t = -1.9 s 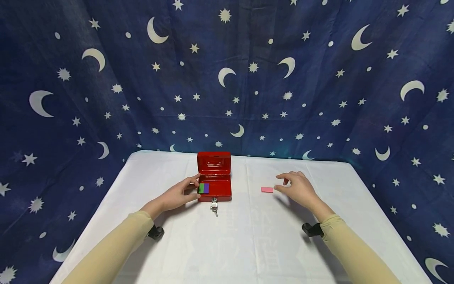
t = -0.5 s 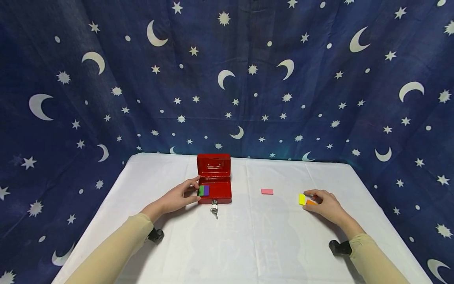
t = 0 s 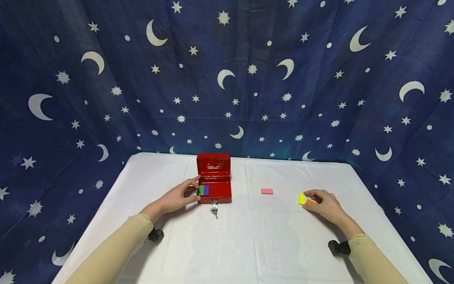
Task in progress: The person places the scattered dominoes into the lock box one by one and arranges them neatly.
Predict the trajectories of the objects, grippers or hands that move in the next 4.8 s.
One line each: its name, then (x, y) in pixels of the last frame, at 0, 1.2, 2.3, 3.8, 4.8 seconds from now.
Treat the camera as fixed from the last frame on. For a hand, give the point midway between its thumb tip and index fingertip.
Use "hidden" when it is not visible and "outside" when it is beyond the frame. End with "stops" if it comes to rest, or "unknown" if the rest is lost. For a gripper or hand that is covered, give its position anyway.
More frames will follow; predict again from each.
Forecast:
yellow domino: (302, 200) (302, 199) (302, 198) (274, 186) (239, 188)
right hand: (306, 201) (306, 202) (306, 201) (278, 188) (242, 190)

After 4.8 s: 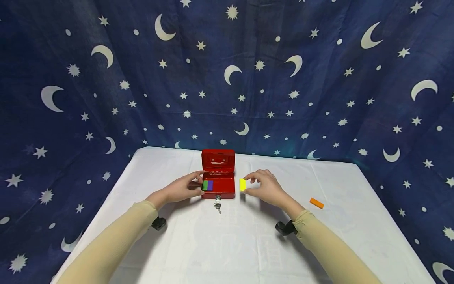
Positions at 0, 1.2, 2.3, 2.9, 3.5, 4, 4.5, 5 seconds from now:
yellow domino: (243, 185) (221, 182) (217, 185) stops
right hand: (246, 186) (224, 184) (220, 187) (218, 188) (218, 188) (218, 187) (218, 185) (231, 181)

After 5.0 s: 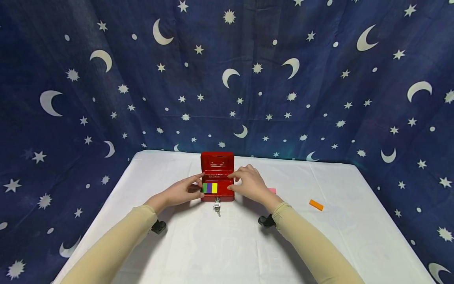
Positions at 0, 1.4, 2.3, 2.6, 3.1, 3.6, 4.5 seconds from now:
right hand: (230, 184) (306, 194) (326, 207) (326, 211) (317, 209) (313, 207) (313, 206)

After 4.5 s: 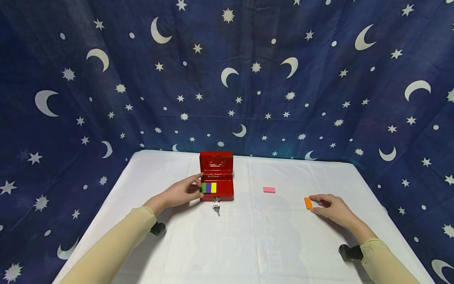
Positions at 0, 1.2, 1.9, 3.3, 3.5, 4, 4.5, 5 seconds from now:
orange domino: (308, 203) (308, 203) (308, 203) (261, 186) (255, 185) (243, 183) (234, 182) (226, 180)
right hand: (312, 205) (313, 206) (313, 206) (264, 187) (258, 186) (246, 185) (237, 183) (229, 182)

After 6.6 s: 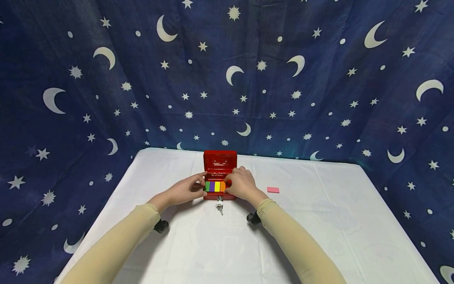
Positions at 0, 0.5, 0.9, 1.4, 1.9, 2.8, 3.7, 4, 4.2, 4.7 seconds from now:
right hand: (226, 188) (226, 189) (226, 189) (226, 189) (226, 189) (225, 188) (224, 186) (228, 180) (232, 178) (253, 179)

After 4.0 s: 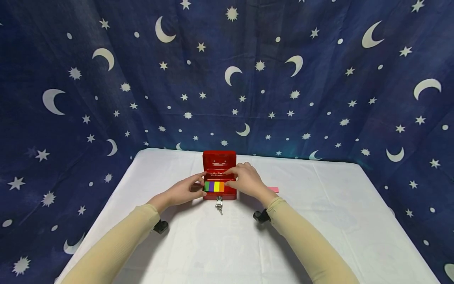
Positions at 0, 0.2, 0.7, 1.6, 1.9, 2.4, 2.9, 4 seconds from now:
right hand: (227, 180) (232, 178) (253, 179) (279, 189) (280, 192) (282, 192) (281, 193) (279, 197)

